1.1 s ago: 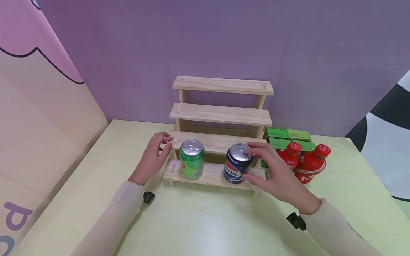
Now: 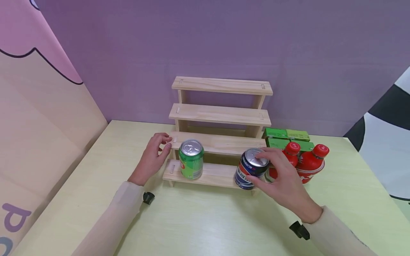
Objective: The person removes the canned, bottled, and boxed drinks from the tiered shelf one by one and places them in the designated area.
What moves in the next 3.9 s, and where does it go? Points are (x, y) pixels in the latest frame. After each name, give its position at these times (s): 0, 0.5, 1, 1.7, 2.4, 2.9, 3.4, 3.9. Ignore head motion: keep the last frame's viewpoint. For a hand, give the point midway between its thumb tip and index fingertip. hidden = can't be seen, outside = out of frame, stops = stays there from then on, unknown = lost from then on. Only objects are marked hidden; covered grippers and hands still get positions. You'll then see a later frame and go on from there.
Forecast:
blue Pepsi can: (251, 169) (280, 184) (307, 192) (312, 190) stops
right hand: (258, 167) (288, 182) (312, 188) (319, 186) (311, 179) (267, 171) (224, 160) (198, 158)

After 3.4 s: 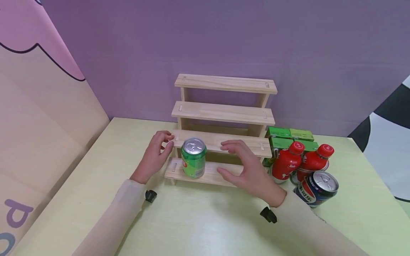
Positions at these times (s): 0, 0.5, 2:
green soda can: (193, 158) (194, 158) (284, 180)
right hand: (227, 159) (201, 156) (292, 183)

